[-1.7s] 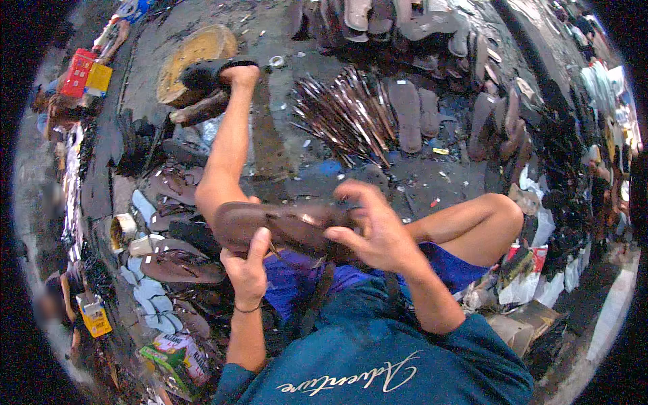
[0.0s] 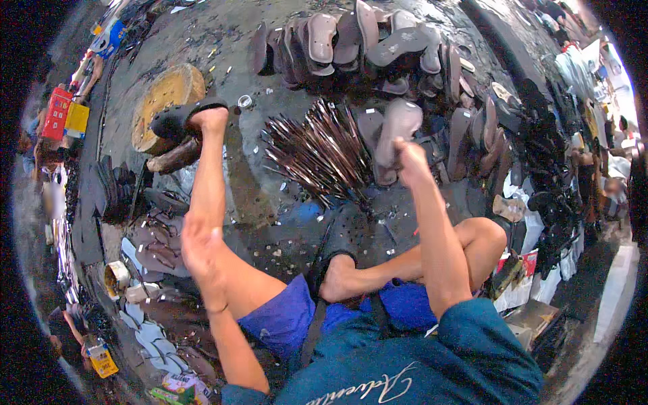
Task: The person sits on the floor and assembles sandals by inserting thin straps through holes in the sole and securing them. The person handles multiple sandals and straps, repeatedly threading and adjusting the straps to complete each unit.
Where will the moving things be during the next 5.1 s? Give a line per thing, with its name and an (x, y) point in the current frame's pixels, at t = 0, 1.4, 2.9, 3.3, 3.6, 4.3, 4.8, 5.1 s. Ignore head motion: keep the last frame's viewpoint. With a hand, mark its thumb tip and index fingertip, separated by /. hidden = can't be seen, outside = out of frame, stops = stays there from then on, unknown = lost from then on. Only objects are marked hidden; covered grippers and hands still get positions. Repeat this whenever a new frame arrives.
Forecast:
brown sandal sole: (396, 137) (236, 314) (236, 314) (250, 317) (242, 305) (273, 297) (282, 300) (288, 302)
thin brown sandal strap: hidden (308, 220) (286, 255) (297, 261) (271, 287) (298, 284) (310, 284) (336, 287)
left hand: (212, 234)/(189, 215) (287, 210)/(281, 197) (279, 255)/(269, 241) (239, 295)/(203, 287) (250, 300)/(227, 285) (283, 302)/(272, 292) (292, 306)/(283, 292) (295, 306)/(287, 291)
right hand: (392, 139)/(385, 143) (322, 225)/(317, 216) (292, 261)/(288, 247) (284, 269)/(280, 258) (269, 294)/(268, 283) (286, 291)/(296, 283) (312, 293)/(306, 286) (317, 301)/(313, 294)

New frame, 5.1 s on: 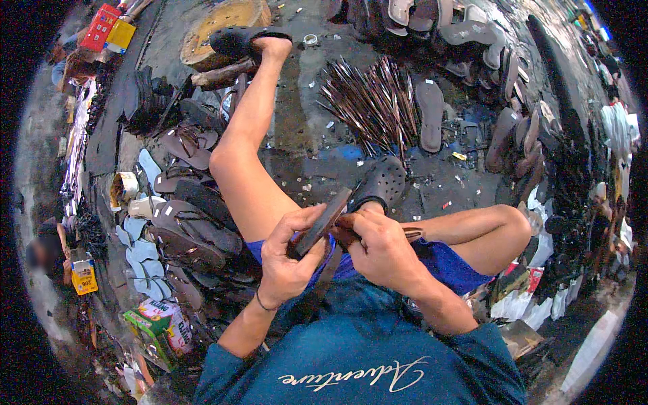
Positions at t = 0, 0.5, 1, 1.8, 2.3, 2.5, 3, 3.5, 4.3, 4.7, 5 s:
brown sandal sole: (322, 227) (356, 254) (313, 175) (299, 148) (311, 155) (314, 160) (325, 186) (299, 223) (308, 227) (331, 186) (356, 201)
thin brown sandal strap: (370, 228) (407, 243) (346, 152) (340, 128) (346, 127) (347, 118) (379, 167) (322, 239) (335, 241) (346, 168) (359, 170)
left hand: (320, 239)/(319, 219) (354, 269)/(344, 257) (329, 214)/(313, 196) (315, 202)/(303, 176) (318, 202)/(312, 171) (314, 204)/(317, 173) (297, 234)/(291, 199) (308, 230)/(301, 211) (320, 244)/(317, 209) (306, 231)/(305, 203) (366, 224)/(343, 179)
right hand: (346, 239)/(343, 230) (376, 263)/(370, 247) (363, 170)/(364, 161) (340, 202)/(349, 193) (341, 204)/(346, 192) (339, 196)/(334, 193) (395, 146)/(391, 133) (326, 226)/(325, 214) (331, 234)/(333, 209) (380, 165)/(383, 146) (367, 147)/(367, 128)

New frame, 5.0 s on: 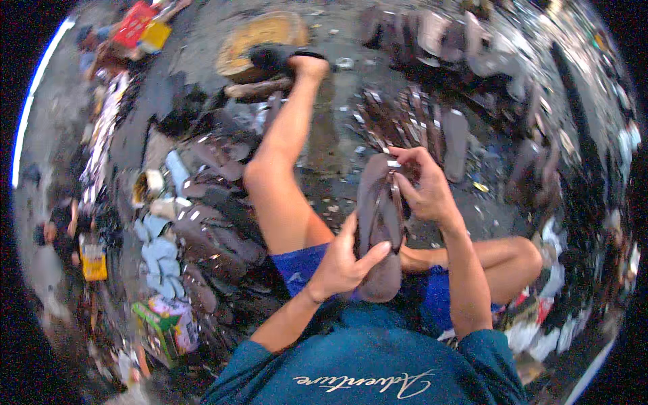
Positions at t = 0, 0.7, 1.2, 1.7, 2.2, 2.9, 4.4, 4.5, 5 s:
brown sandal sole: (381, 227) (212, 173) stops
thin brown sandal strap: (385, 197) (209, 167) stops
brown sandal sole: (455, 144) (382, 114) (325, 246) (325, 246) (325, 246) (325, 246) (351, 258) (353, 261) (363, 255)
thin brown sandal strap: hidden hidden (439, 164) (456, 165) (384, 168) (382, 187) (370, 262) (372, 262) (404, 264)
left hand: (388, 250)/(370, 205) (291, 173)/(260, 151) (293, 233)/(277, 209) (411, 121)/(410, 116) (361, 143)/(356, 127) (373, 177)/(370, 162) (345, 271)/(339, 255) (348, 274)/(343, 258) (359, 270)/(360, 252)
right hand: (394, 176)/(395, 158) (393, 169)/(411, 134) (427, 142)/(434, 143) (467, 149)/(456, 151) (396, 177)/(395, 165) (380, 193)/(382, 174) (365, 263)/(369, 259) (369, 264)/(374, 261) (376, 275)/(378, 264)

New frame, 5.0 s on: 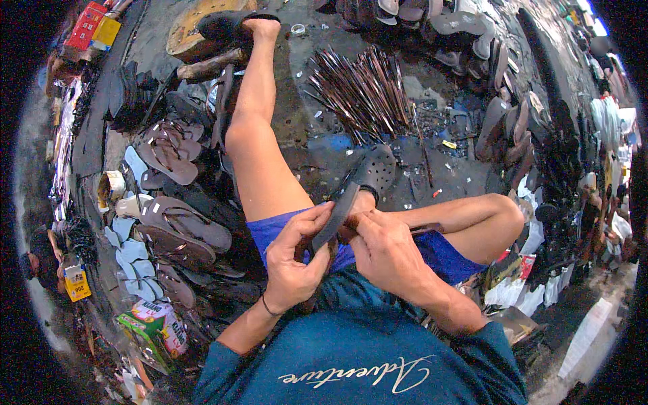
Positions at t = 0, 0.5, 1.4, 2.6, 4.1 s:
brown sandal sole: (333, 223) (362, 235) (305, 144) (331, 182) (340, 176)
thin brown sandal strap: (380, 229) (387, 244) (343, 115) (398, 160) (358, 159)
left hand: (331, 240)/(329, 220) (352, 255)/(345, 237) (322, 194)/(317, 175) (304, 227)/(302, 197) (317, 228)/(309, 191)
right hand: (351, 244)/(350, 231) (379, 249)/(377, 235) (348, 199)/(352, 197) (396, 152)/(395, 139) (367, 145)/(382, 127)

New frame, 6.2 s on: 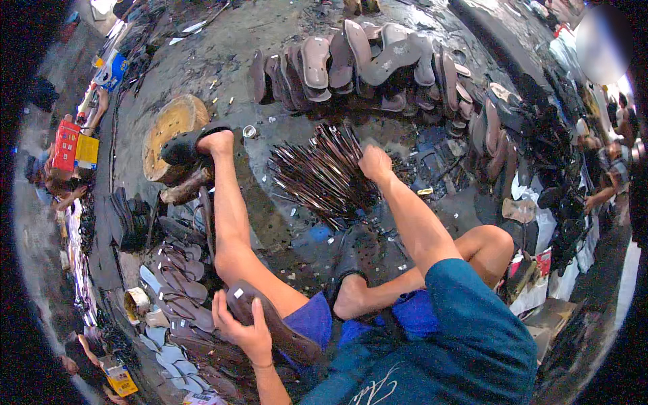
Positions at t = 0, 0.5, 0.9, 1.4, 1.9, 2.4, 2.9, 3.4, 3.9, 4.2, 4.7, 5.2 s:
brown sandal sole: (273, 324) (265, 334) (265, 334) (265, 334) (265, 334) (265, 334) (265, 334) (265, 334) (265, 334) hidden hidden hidden
brown sandal sole: (273, 324) (264, 341) (264, 341) (264, 341) (264, 341) (264, 341) (264, 341) (264, 341) (264, 325) (273, 325) (296, 328) (296, 335)
thin brown sandal strap: (359, 148) (324, 255) (325, 277) (327, 292) (353, 274) (304, 278) (296, 271) (302, 281) (291, 297) (308, 308) (322, 316) (337, 317)
left hand: (258, 300)/(227, 290) (281, 204)/(274, 186) (288, 247)/(282, 227) (292, 252)/(282, 236) (351, 315)/(348, 307) (271, 264)/(259, 247) (275, 270)/(258, 249) (285, 278)/(274, 263) (266, 310)/(243, 297) (292, 326)/(270, 311) (303, 334)/(294, 326) (307, 338)/(297, 330)
right hand: (363, 157)/(370, 153) (328, 253)/(324, 246) (323, 272)/(319, 260) (313, 272)/(311, 260) (338, 220)/(334, 226) (319, 286)/(316, 273) (309, 276)/(304, 265) (298, 287)/(295, 274) (287, 302)/(284, 293) (299, 314)/(302, 305) (303, 323)/(312, 313) (327, 326)/(320, 319)

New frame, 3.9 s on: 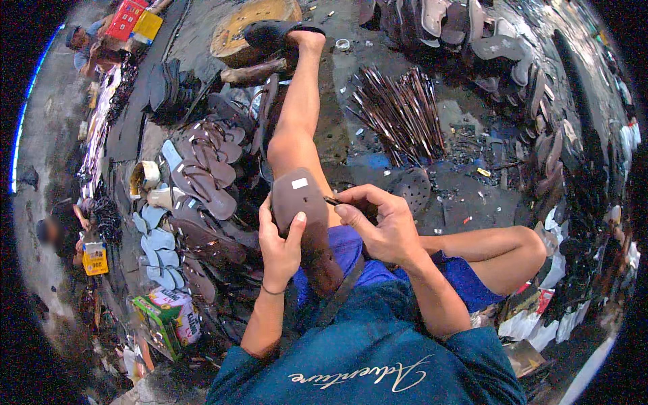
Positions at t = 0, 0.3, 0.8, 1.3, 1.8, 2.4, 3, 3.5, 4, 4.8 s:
brown sandal sole: (306, 225) (329, 222) (350, 237) (346, 245) (346, 251) (355, 210) (348, 160) (349, 161) (356, 170) (368, 187)
thin brown sandal strap: (346, 206) (364, 222) (372, 238) (381, 248) (394, 243) (392, 202) (387, 140) (385, 143) (391, 152) (401, 141)
left hand: (304, 214)/(282, 193) (333, 238)/(315, 214) (338, 254)/(336, 239) (340, 260)/(337, 246) (327, 258)/(325, 230) (352, 252)/(328, 228) (348, 217)/(343, 189) (356, 217)/(344, 191) (353, 221)/(348, 199) (352, 221)/(356, 195)
right hand: (340, 209)/(339, 199) (353, 225)/(359, 216) (349, 239)/(360, 231) (367, 253)/(363, 242) (356, 258)/(354, 245) (378, 201)/(382, 193) (381, 208)/(383, 205) (371, 218)/(383, 215) (371, 230)/(377, 222) (372, 222)/(367, 213)

